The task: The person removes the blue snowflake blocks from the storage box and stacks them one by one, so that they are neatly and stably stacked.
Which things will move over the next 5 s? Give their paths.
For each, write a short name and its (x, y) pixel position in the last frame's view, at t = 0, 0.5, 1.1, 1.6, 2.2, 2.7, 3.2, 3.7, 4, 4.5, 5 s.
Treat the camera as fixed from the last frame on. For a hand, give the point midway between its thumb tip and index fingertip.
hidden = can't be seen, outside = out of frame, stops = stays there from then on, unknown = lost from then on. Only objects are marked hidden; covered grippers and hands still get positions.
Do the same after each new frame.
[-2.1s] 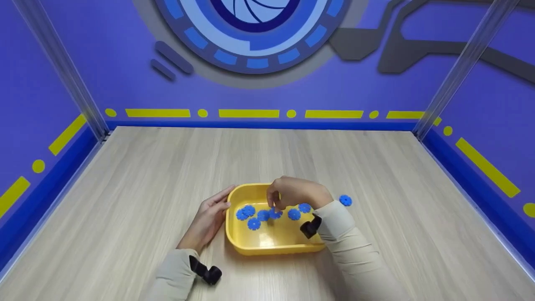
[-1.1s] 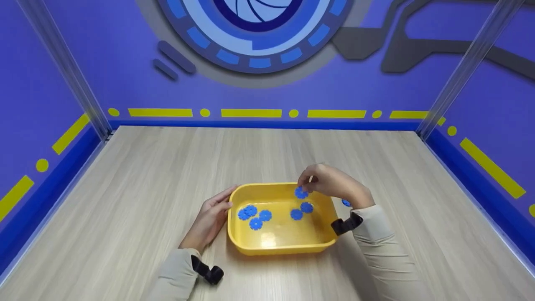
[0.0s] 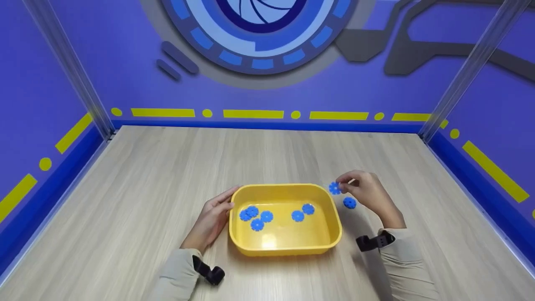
blue snowflake block: (335, 188) (347, 194) (350, 199) stops
right hand: (341, 187) (353, 193) (356, 199) (357, 200) (357, 200) (355, 195) (344, 187) (319, 188) (301, 194) (280, 207) (271, 216)

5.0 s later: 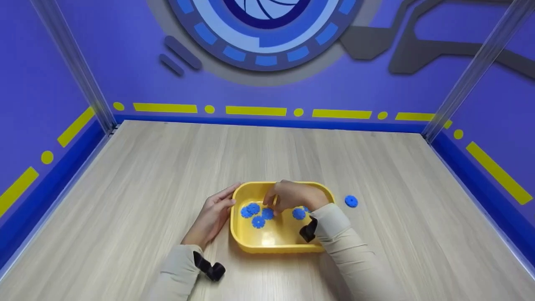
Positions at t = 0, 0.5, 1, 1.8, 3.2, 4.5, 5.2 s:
blue snowflake block: (267, 214) (267, 214) (268, 215) (275, 218) (307, 193) (343, 191) (351, 197)
right hand: (273, 213) (269, 217) (272, 220) (277, 218) (311, 192) (349, 193) (356, 198)

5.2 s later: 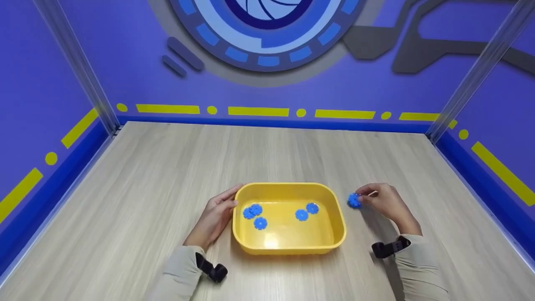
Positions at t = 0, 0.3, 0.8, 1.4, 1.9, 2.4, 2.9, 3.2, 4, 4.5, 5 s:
right hand: (360, 199) (361, 200) (361, 201) (359, 197) (354, 188) (337, 183) (307, 192) (288, 202) (264, 223) (266, 228) (270, 224)

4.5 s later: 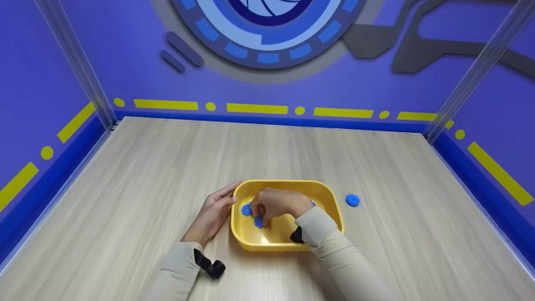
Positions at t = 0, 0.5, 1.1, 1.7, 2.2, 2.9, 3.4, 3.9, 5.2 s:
blue snowflake block: (260, 222) (265, 220) (273, 213) (287, 203) (301, 196) (326, 192) (339, 192) (349, 195) (352, 198)
right hand: (264, 225) (268, 221) (276, 212) (290, 203) (304, 197) (331, 193) (345, 194) (355, 196) (360, 197)

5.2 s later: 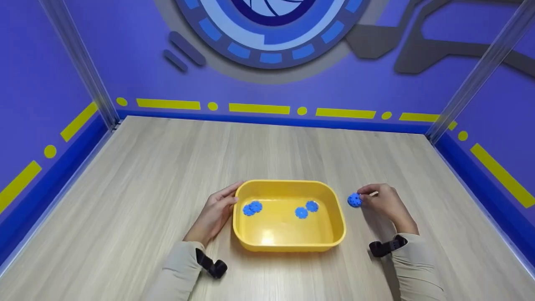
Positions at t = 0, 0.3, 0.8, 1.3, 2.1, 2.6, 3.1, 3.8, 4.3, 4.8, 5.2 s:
blue snowflake block: (256, 207) (256, 207) (256, 207) (256, 207) (256, 207) (256, 207) (256, 207) (258, 211) (265, 213) (271, 210) (279, 203)
right hand: (362, 198) (361, 199) (361, 196) (349, 188) (300, 187) (275, 198) (261, 209) (263, 215) (269, 216) (274, 211) (281, 205)

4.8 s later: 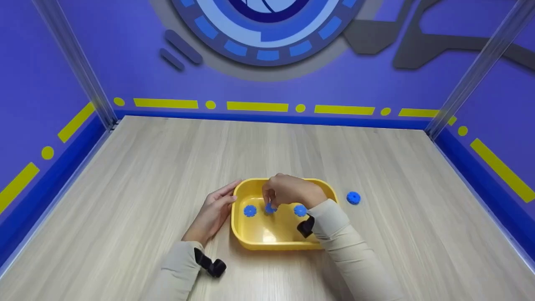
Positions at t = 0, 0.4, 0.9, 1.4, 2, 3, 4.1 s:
blue snowflake block: (270, 208) (278, 201) (291, 195) (307, 189) (332, 183) (353, 192) (354, 196)
right hand: (273, 210) (280, 203) (293, 196) (310, 188) (336, 183) (359, 192) (361, 194)

